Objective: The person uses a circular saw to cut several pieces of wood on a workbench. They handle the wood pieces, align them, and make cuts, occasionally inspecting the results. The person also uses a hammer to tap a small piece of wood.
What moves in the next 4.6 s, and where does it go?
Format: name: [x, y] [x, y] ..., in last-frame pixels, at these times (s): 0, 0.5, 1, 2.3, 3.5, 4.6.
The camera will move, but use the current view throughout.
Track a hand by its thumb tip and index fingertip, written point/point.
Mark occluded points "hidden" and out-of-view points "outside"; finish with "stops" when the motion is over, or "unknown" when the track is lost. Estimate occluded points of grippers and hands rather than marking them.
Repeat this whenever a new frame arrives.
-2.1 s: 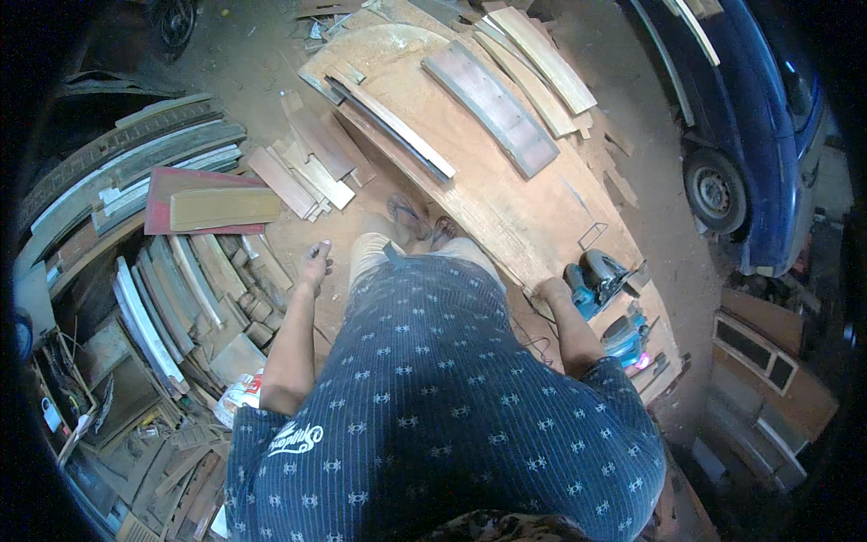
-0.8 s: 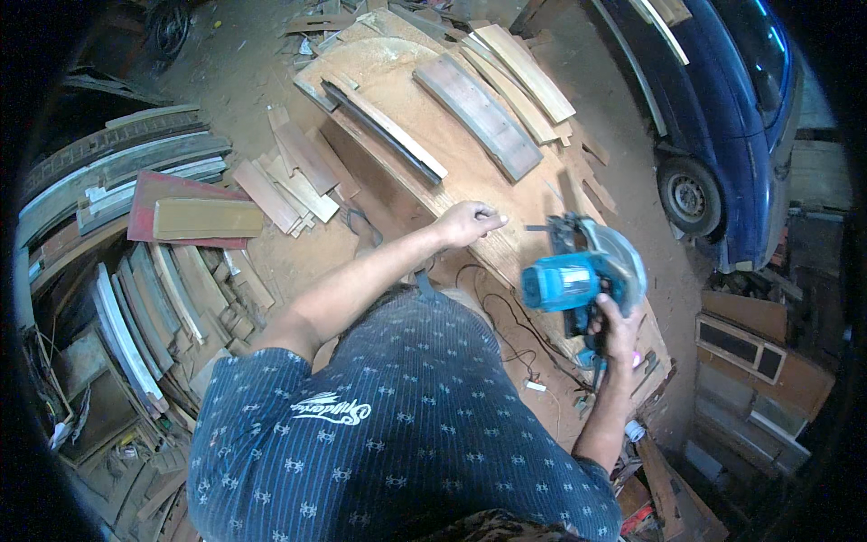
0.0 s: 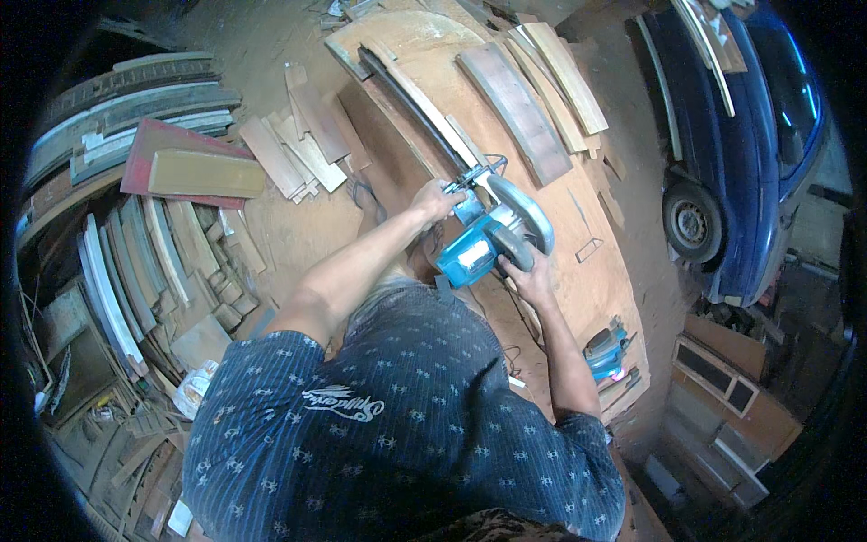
blue circular saw with guide fence: [493, 234] [483, 222] [473, 213] [454, 189] [445, 178] [444, 174]
left hand: [466, 196]/[458, 202] [457, 184]/[449, 192] [448, 176]/[438, 181] [425, 157]/[418, 168] [417, 144]/[409, 151] [414, 141]/[404, 148]
right hand: [502, 260]/[511, 244] [491, 248]/[500, 232] [482, 238]/[490, 224] [457, 216]/[468, 206] [448, 200]/[459, 191] [446, 199]/[453, 197]

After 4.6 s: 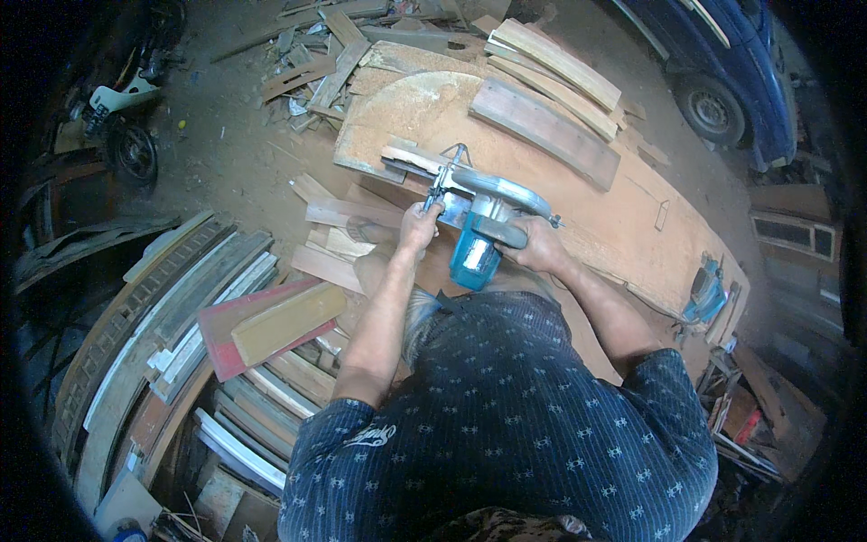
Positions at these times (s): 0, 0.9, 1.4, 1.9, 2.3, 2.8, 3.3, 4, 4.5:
blue circular saw with guide fence: [485, 224] [482, 221] [480, 220] [473, 222] [467, 218] [462, 218] [449, 213] [645, 347] [635, 390]
dark wooden plank with pale edge: [436, 167] [436, 167] [436, 167] [436, 167] [436, 167] [436, 167] [436, 167] [549, 238] [567, 246]
left hand: [442, 203]/[438, 213] [439, 202]/[433, 213] [435, 201]/[431, 211] [427, 200]/[425, 206] [420, 196]/[419, 202] [418, 197]/[417, 204] [402, 192]/[403, 200] [584, 294]/[585, 262] [594, 277]/[602, 258]
right hand: [501, 245]/[506, 238] [498, 249]/[502, 240] [494, 248]/[497, 239] [484, 248]/[488, 239] [477, 247]/[482, 237] [473, 246]/[478, 237] [458, 239]/[464, 228] [637, 380]/[644, 361] [631, 412]/[639, 401]

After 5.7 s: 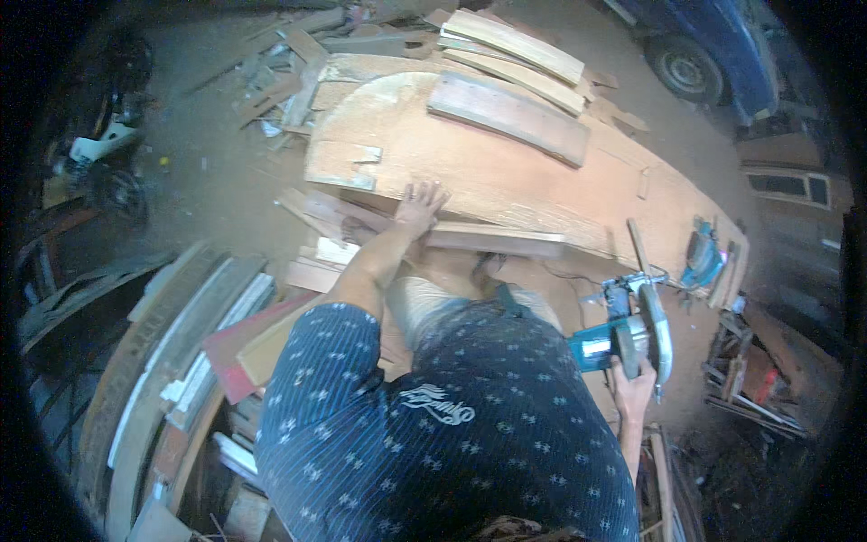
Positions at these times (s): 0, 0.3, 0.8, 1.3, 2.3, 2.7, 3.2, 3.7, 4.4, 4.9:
blue circular saw with guide fence: [626, 332] [615, 343] [647, 335] [704, 236] [673, 221] stops
dark wooden plank with pale edge: [474, 237] [474, 237] [474, 237] [474, 237] [510, 226] [514, 229] [494, 316] [477, 246] [442, 185] [423, 194]
left hand: [438, 222]/[448, 194] [428, 208]/[435, 184] [355, 265]/[345, 256] [386, 379]/[378, 380] [476, 423]/[471, 421] [469, 415]/[465, 413] [455, 380]/[458, 368] [494, 329]/[487, 315] [415, 268]/[418, 269] [356, 303]/[365, 308]
right hand: [616, 359]/[624, 356] [621, 360]/[627, 357] [639, 341]/[645, 334] [667, 231]/[671, 232] [505, 255]/[503, 229] [497, 256]/[488, 227] [504, 362]/[495, 345] [518, 268]/[501, 266] [480, 204]/[482, 186] [461, 201]/[461, 188]

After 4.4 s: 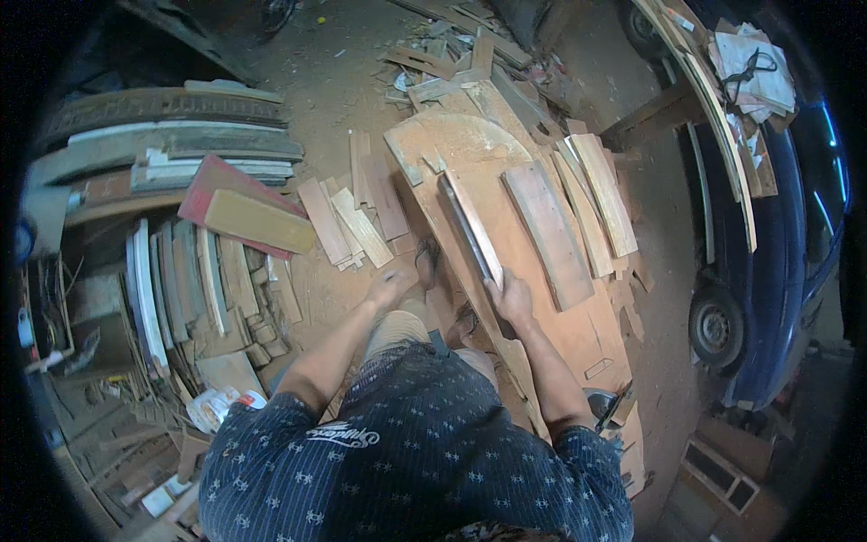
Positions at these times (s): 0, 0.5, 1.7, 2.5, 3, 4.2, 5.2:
blue circular saw with guide fence: [606, 409] [606, 409] [606, 409] [606, 409] [606, 409] [606, 409] [608, 429]
dark wooden plank with pale edge: [474, 244] [457, 227] [458, 230] [494, 264] [473, 212] stops
left hand: [400, 275]/[400, 277] [338, 253]/[338, 263] [438, 240]/[433, 240] [424, 170]/[412, 151] [448, 211]/[440, 190] [376, 236]/[373, 245] [426, 262]/[410, 270]
right hand: [488, 281]/[500, 272] [478, 267]/[486, 259] [505, 330]/[525, 324] [507, 324]/[520, 313] [493, 273]/[505, 261] [524, 336]/[536, 334] [606, 423]/[617, 419]

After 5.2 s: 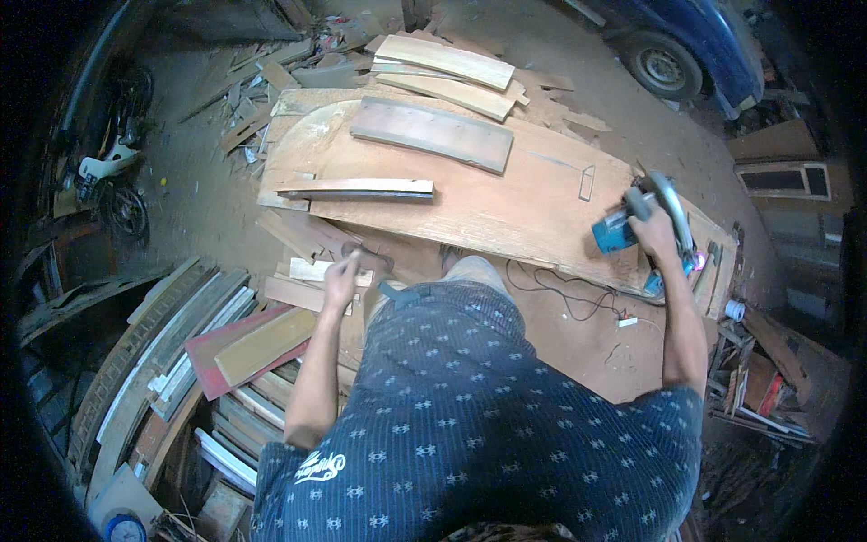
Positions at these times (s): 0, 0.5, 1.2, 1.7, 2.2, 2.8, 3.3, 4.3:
blue circular saw with guide fence: [641, 220] [510, 231] [482, 224] [469, 222] [459, 220] [439, 222] [422, 223] [377, 227]
left hand: [356, 258]/[356, 275] [451, 203]/[456, 215] [441, 217]/[434, 224] [429, 217]/[427, 223] [419, 215]/[417, 222] [402, 217]/[400, 225] [385, 220]/[383, 228] [343, 222]/[344, 229]
right hand: [631, 218]/[638, 204] [527, 255]/[527, 227] [503, 241]/[503, 223] [492, 238]/[490, 223] [481, 235]/[481, 222] [457, 237]/[458, 226] [442, 241]/[440, 227] [393, 246]/[390, 234]

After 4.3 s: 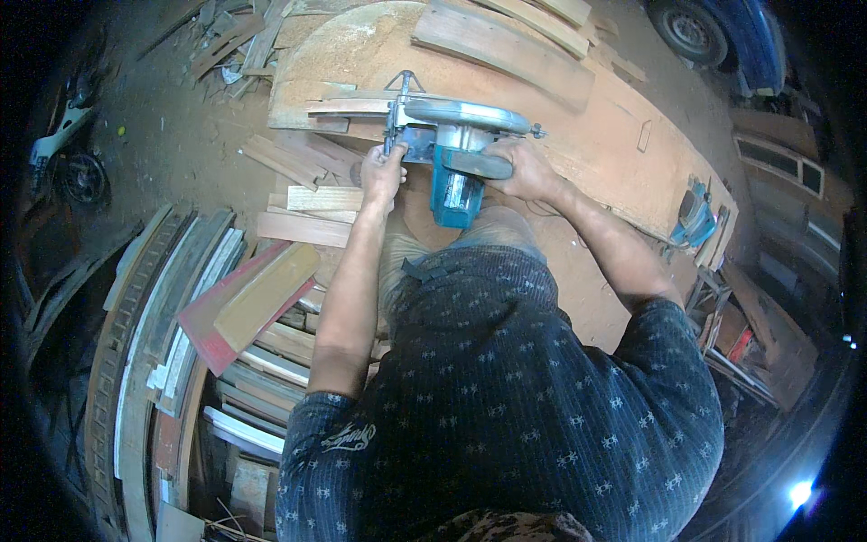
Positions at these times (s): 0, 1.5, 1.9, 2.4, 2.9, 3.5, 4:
blue circular saw with guide fence: [458, 154] [381, 151] [362, 152] [343, 150] [323, 148] [336, 147] [699, 148]
left hand: [403, 144]/[400, 152] [332, 143]/[333, 149] [313, 145]/[313, 152] [297, 144]/[299, 151] [282, 145]/[285, 151] [284, 145]/[287, 147] [400, 173]/[404, 176]
right hand: [489, 181]/[484, 166] [400, 179]/[396, 164] [376, 179]/[378, 164] [353, 173]/[356, 160] [331, 175]/[334, 158] [353, 176]/[344, 151] [715, 144]/[705, 113]

